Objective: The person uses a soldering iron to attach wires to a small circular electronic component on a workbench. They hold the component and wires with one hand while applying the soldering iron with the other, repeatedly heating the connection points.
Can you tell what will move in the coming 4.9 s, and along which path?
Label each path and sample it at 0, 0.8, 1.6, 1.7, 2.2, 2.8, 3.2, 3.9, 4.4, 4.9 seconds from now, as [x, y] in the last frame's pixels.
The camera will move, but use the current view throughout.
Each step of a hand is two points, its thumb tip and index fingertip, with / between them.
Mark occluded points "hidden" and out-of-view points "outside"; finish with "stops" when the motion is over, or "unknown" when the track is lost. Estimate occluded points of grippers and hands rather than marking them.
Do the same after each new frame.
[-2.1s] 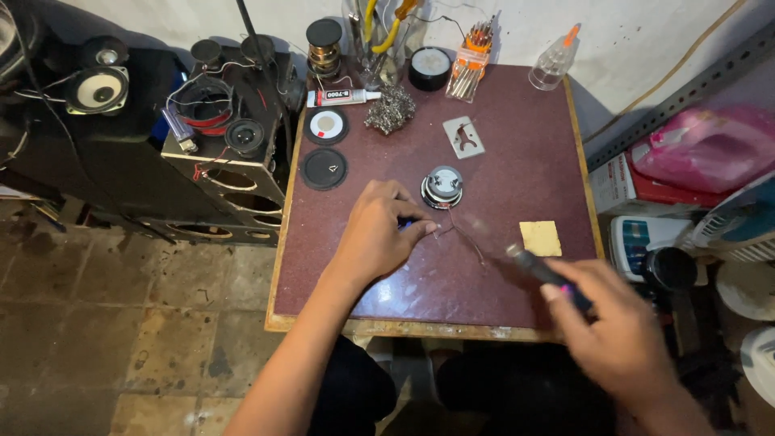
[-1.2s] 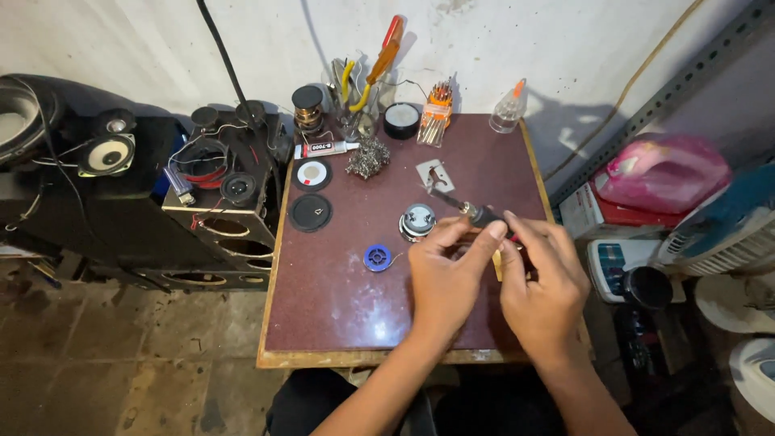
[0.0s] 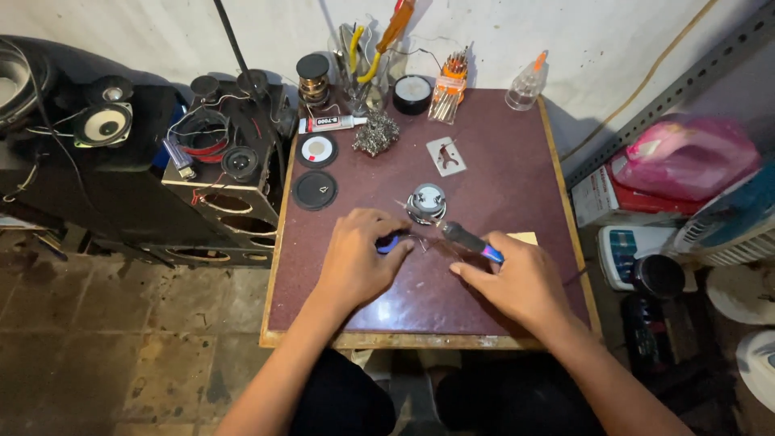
soldering iron: [463, 237] [467, 214] [457, 222] [454, 221] [451, 217] [450, 217] [485, 253] [497, 265] [495, 266] [491, 272]
blue solder wire spool: [386, 243] [422, 264] [382, 252] [374, 249] [361, 242] [347, 235] [335, 229] stops
left hand: [409, 248]/[409, 226] [443, 277]/[440, 246] [408, 263]/[379, 243] [404, 258]/[369, 243] [438, 255]/[440, 247] [424, 242]/[430, 242] [406, 245]/[418, 240] stops
right hand: [462, 270]/[478, 253] [457, 251]/[460, 246] [459, 260]/[462, 265] [459, 260]/[460, 264] [454, 252]/[455, 258] [454, 253]/[455, 258] [493, 270]/[488, 251] [514, 276]/[506, 255] [514, 274]/[505, 254] [508, 281]/[498, 262]

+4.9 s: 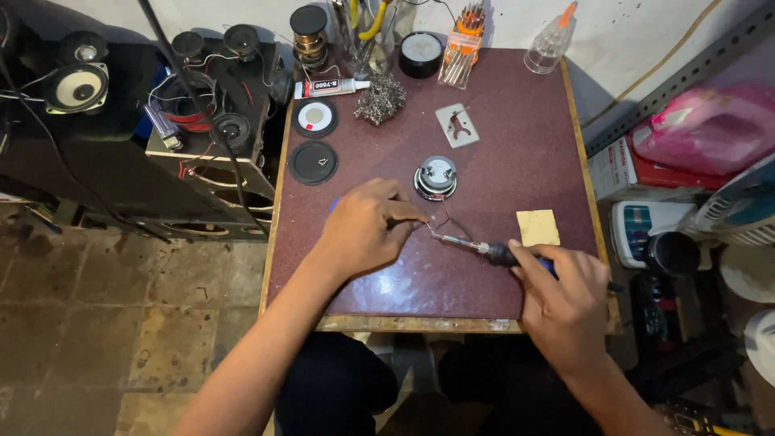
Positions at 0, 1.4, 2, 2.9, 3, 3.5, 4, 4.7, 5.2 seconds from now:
soldering iron: [504, 256] [501, 265] [508, 237] [552, 207] [551, 207] [558, 203] [562, 203] [588, 199] [588, 199]
short thin black wire: [461, 228] [461, 228] [461, 228] [461, 228] [461, 228] [461, 228] [461, 228] [471, 239] [406, 209]
left hand: [414, 219]/[430, 218] [414, 221]/[431, 217] [417, 225]/[425, 220] [417, 190]/[440, 163] [426, 193]/[451, 156] [430, 198]/[465, 164] [435, 202]/[463, 171] [460, 232]/[463, 226] [434, 213]/[436, 202]
right hand: [522, 265]/[513, 245] [515, 283]/[516, 255] [523, 240]/[511, 224] [562, 217]/[558, 195] [561, 217]/[558, 195] [564, 212]/[564, 191] [570, 211]/[569, 190] [593, 210]/[598, 190] [593, 210]/[597, 191]

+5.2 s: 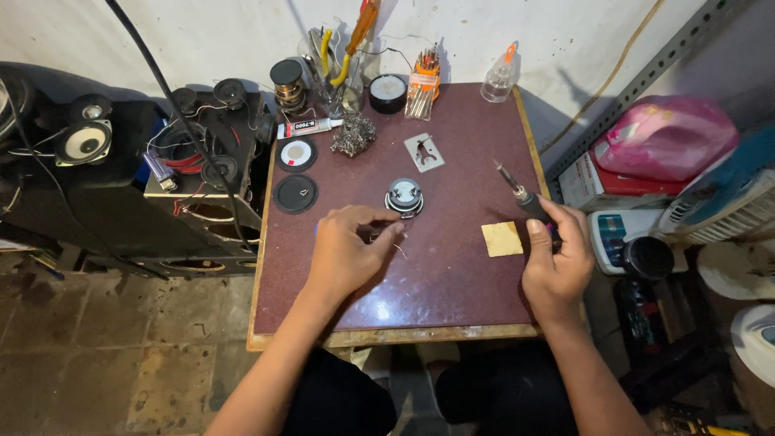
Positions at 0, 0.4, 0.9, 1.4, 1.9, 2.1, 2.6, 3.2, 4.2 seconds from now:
short thin black wire: [377, 228] [380, 229] [391, 235] [391, 237] [394, 233] [398, 234] [404, 236] [404, 236] [390, 250]
left hand: [400, 230]/[401, 220] [394, 226]/[403, 214] [398, 242]/[408, 225] [396, 256]/[403, 209] [380, 254]/[388, 243] [390, 259]/[400, 246] [403, 250]/[394, 249] [405, 253]/[396, 250] [359, 279]/[359, 279]

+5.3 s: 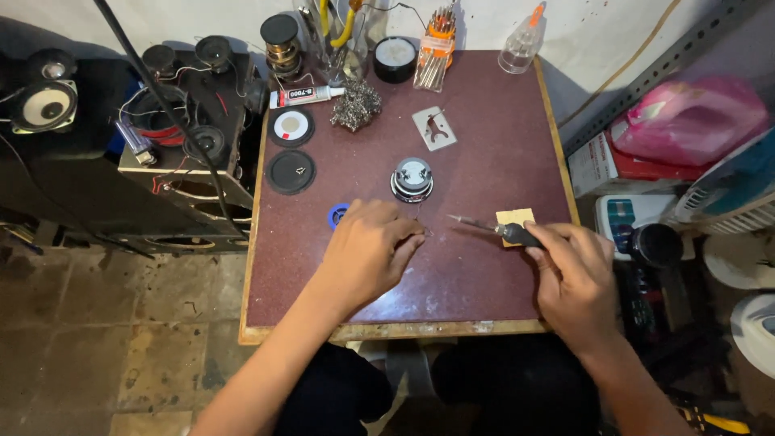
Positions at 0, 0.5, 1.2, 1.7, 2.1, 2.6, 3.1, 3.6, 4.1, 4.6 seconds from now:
soldering iron: [519, 235] [517, 202] [501, 195] [501, 195] [493, 201] [490, 197] [486, 201] stops
left hand: [421, 242]/[418, 236] [420, 240]/[417, 234] [417, 232]/[420, 231] [416, 228]/[425, 183] stops
right hand: [531, 245]/[527, 224] [535, 199]/[520, 187] [519, 189]/[502, 182] [516, 191]/[501, 184] [511, 194]/[493, 189] [506, 191]/[489, 185] [504, 192]/[487, 189] stops

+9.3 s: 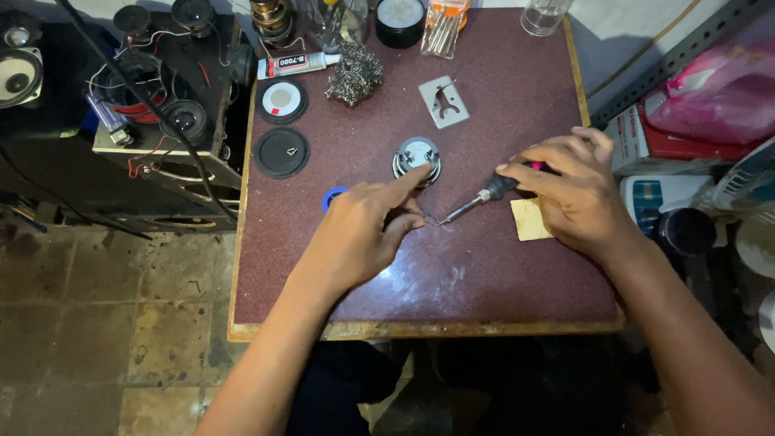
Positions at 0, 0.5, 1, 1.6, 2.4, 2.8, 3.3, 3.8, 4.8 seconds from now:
soldering iron: [501, 184] [503, 182] [502, 183] [505, 180] [554, 148] [554, 121] [551, 126] [557, 129] [566, 128]
left hand: [418, 220]/[432, 170] [421, 220]/[431, 167] [423, 220]/[433, 165] [424, 219]/[433, 167] [483, 237]/[478, 204] [426, 193]/[434, 184] [419, 225]/[426, 206] [429, 213]/[428, 208] [419, 209]/[416, 209]
right hand: [525, 175]/[504, 174] [524, 175]/[506, 173] [523, 175]/[504, 173] [528, 171]/[507, 168] [563, 162]/[566, 134] [568, 138]/[564, 110] [565, 143]/[562, 116] [569, 150]/[569, 118] [576, 148]/[577, 118]

